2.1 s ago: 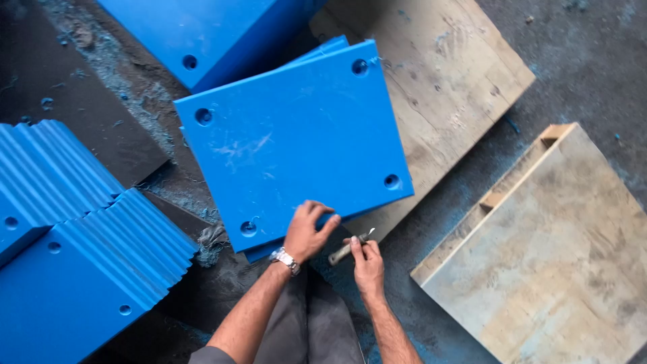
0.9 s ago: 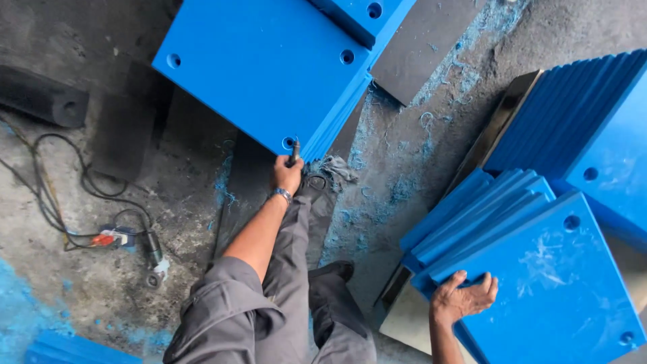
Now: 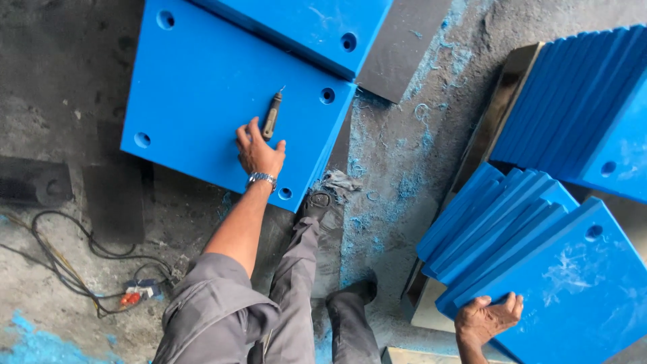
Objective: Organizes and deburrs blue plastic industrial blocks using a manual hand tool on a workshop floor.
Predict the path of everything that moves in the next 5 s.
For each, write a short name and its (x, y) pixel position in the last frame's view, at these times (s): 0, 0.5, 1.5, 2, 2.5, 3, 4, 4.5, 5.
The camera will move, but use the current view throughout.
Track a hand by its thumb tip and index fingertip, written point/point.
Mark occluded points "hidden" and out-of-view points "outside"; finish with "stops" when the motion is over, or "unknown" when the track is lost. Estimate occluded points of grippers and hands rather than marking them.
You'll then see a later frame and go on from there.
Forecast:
blue plastic block: (571, 295) (571, 295) (577, 296) (592, 299) (622, 334) outside (631, 253) (635, 252) (637, 252)
left hand: (283, 144)/(257, 120) (456, 301)/(453, 280) (523, 297)/(506, 275) (524, 322)/(500, 317) outside (616, 345)/(606, 345) (589, 257)/(572, 254) (596, 255)/(577, 248) (594, 254)/(576, 248)
right hand: (486, 296)/(513, 294) (493, 330)/(512, 325) outside outside/(632, 355) outside outside outside stops

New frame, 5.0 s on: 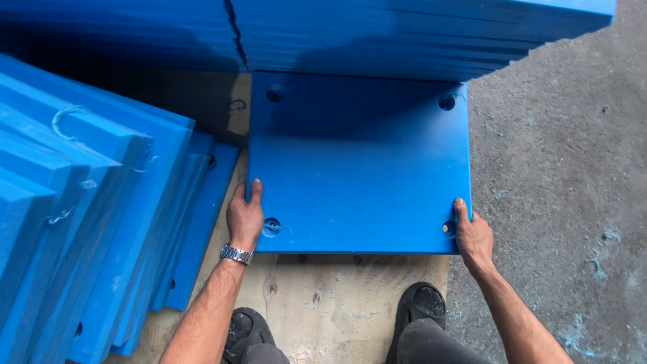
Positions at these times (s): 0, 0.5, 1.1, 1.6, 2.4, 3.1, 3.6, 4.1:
blue plastic block: (359, 165) (359, 165) (355, 158) (357, 160) (301, 213) stops
blue plastic block: (12, 227) (12, 227) (12, 227) (12, 227) outside (136, 210) (310, 242) (383, 256)
left hand: (259, 182)/(255, 183) (258, 183)/(255, 185) (257, 184)/(248, 176) (270, 250)/(261, 209) (29, 219)/outside outside outside/(78, 351) (258, 274)/(244, 270)
right hand: (459, 201)/(454, 222) (459, 205)/(454, 226) (460, 202)/(472, 216) (432, 231)/(452, 222) (255, 276)/(257, 248) (316, 244)/(319, 199) (490, 247)/(474, 244) (502, 251)/(481, 242)

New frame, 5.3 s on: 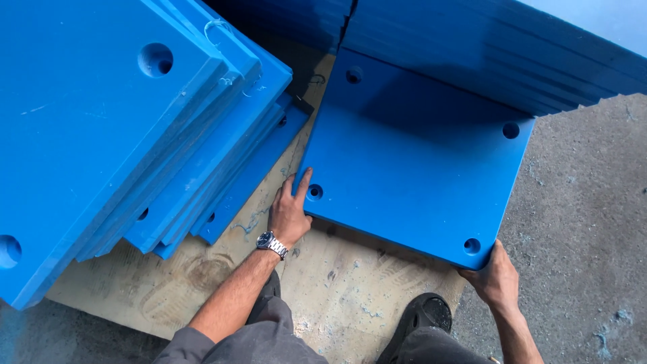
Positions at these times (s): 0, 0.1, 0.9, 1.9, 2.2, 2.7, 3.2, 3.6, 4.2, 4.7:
blue plastic block: (414, 157) (413, 158) outside outside outside outside hidden hidden hidden hidden
blue plastic block: (76, 116) (76, 116) outside (337, 171) (391, 229) (424, 222) (429, 161) (417, 155) (515, 117) (515, 117)
blue plastic block: hidden hidden hidden (68, 90) (68, 90) (68, 90) (68, 90) (68, 90) (47, 104) (231, 132)
left hand: (308, 218)/(309, 167) (308, 218)/(308, 168) (230, 83)/(195, 69) (205, 179)/(130, 137) (239, 217)/(234, 226) (301, 198)/(290, 206) (321, 235)/(301, 173) (301, 221)/(293, 167) (249, 113)/(218, 69) (305, 82)/(289, 38)
right hand: (456, 269)/(488, 238) (456, 270)/(487, 239) (324, 242)/(322, 214) (486, 221)/(474, 215) (515, 277)/(496, 265) (525, 257)/(513, 255) (468, 283)/(508, 245) (467, 270)/(501, 238) (335, 256)/(330, 229) (363, 191)/(357, 184)

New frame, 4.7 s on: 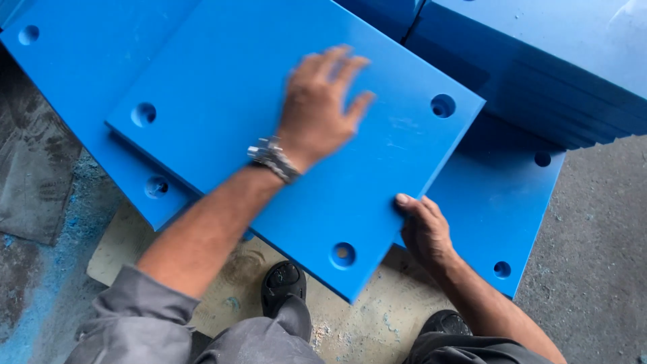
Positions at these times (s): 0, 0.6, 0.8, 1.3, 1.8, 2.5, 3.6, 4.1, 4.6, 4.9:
blue plastic block: (293, 136) (432, 228) (446, 244) (459, 181) (453, 179) (447, 177) (447, 177) hidden hidden hidden
blue plastic block: (86, 66) (86, 66) (86, 66) (86, 66) (86, 66) (86, 66) (399, 164) (474, 208) (487, 175) (488, 167)
left hand: (369, 97)/(361, 62) (311, 229)/(292, 230) (341, 227)/(323, 228) (355, 202)/(334, 178) (340, 229)/(337, 175) (329, 150)/(307, 108) (318, 271)/(360, 209) (401, 264)/(432, 263) (379, 242)/(365, 170) (369, 232)/(365, 173)
right hand: (402, 198)/(394, 194) (564, 292)/(543, 284) (562, 297)/(543, 297) (585, 254)/(595, 262) (485, 298)/(548, 259) (469, 247)/(489, 208) (531, 219)/(519, 215) (595, 237)/(589, 243) (491, 323)/(550, 266) (504, 304)/(564, 251)

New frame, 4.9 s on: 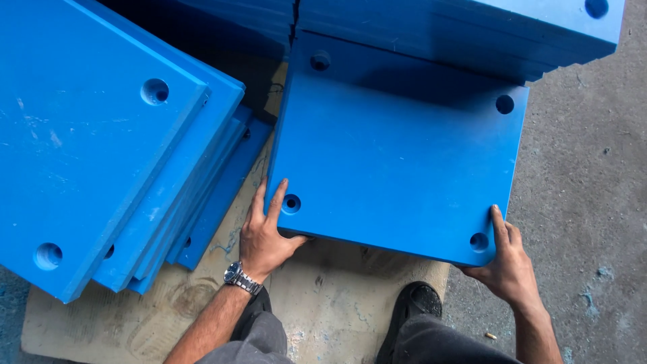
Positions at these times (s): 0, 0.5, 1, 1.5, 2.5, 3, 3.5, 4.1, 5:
blue plastic block: (399, 149) (394, 152) (384, 161) (384, 161) (384, 161) hidden hidden hidden hidden
blue plastic block: (71, 131) (71, 131) (23, 135) (106, 150) (310, 167) (394, 167) (400, 150) (375, 154) (375, 154)
blue plastic block: hidden hidden hidden (65, 144) (65, 144) (65, 144) (65, 144) outside (148, 197)
left hand: (307, 236)/(283, 178) (302, 238)/(277, 179) (199, 140)/(170, 101) (296, 165)/(295, 132) (288, 268)/(277, 213) (337, 274)/(370, 230) (338, 258)/(346, 212) (150, 261)/(113, 233) (169, 303)/(168, 265)
right hand: (455, 269)/(499, 206) (456, 269)/(494, 204) (388, 242)/(380, 199) (293, 248)/(294, 235) (407, 299)/(401, 275) (472, 302)/(476, 278) (468, 269)/(472, 240) (268, 250)/(280, 237) (359, 208)/(365, 200)

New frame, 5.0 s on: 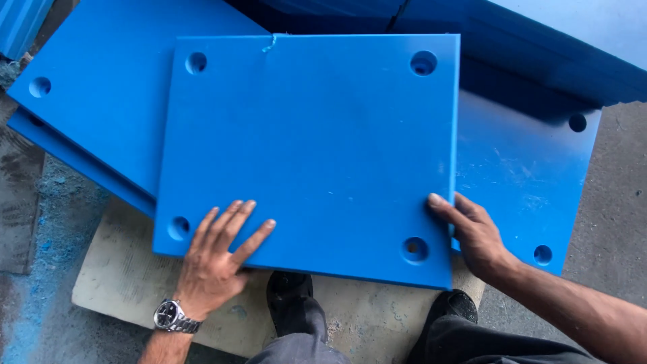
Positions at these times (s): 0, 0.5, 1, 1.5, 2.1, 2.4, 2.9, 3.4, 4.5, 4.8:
blue plastic block: (308, 157) (471, 217) (548, 172) (502, 160) (467, 153) (467, 153) (467, 153) (467, 153) hidden hidden
blue plastic block: (111, 86) (111, 86) (111, 86) (111, 86) (111, 86) (160, 108) (172, 118) (270, 142) (502, 178) (540, 147)
left hand: (253, 267)/(267, 229) (376, 289)/(399, 269) (397, 256)/(419, 221) (369, 232)/(363, 173) (232, 228)/(204, 205) (238, 226)/(219, 213) (257, 257)/(231, 239) (238, 228)/(220, 198) (378, 263)/(405, 244) (386, 251)/(395, 181)
right hand: (438, 204)/(431, 202) (581, 283)/(571, 280) (618, 269)/outside (532, 293)/(585, 243) (455, 246)/(439, 207) (307, 233)/(321, 228) (262, 203)/(267, 209) (377, 197)/(367, 185) (623, 251)/(596, 263) outside

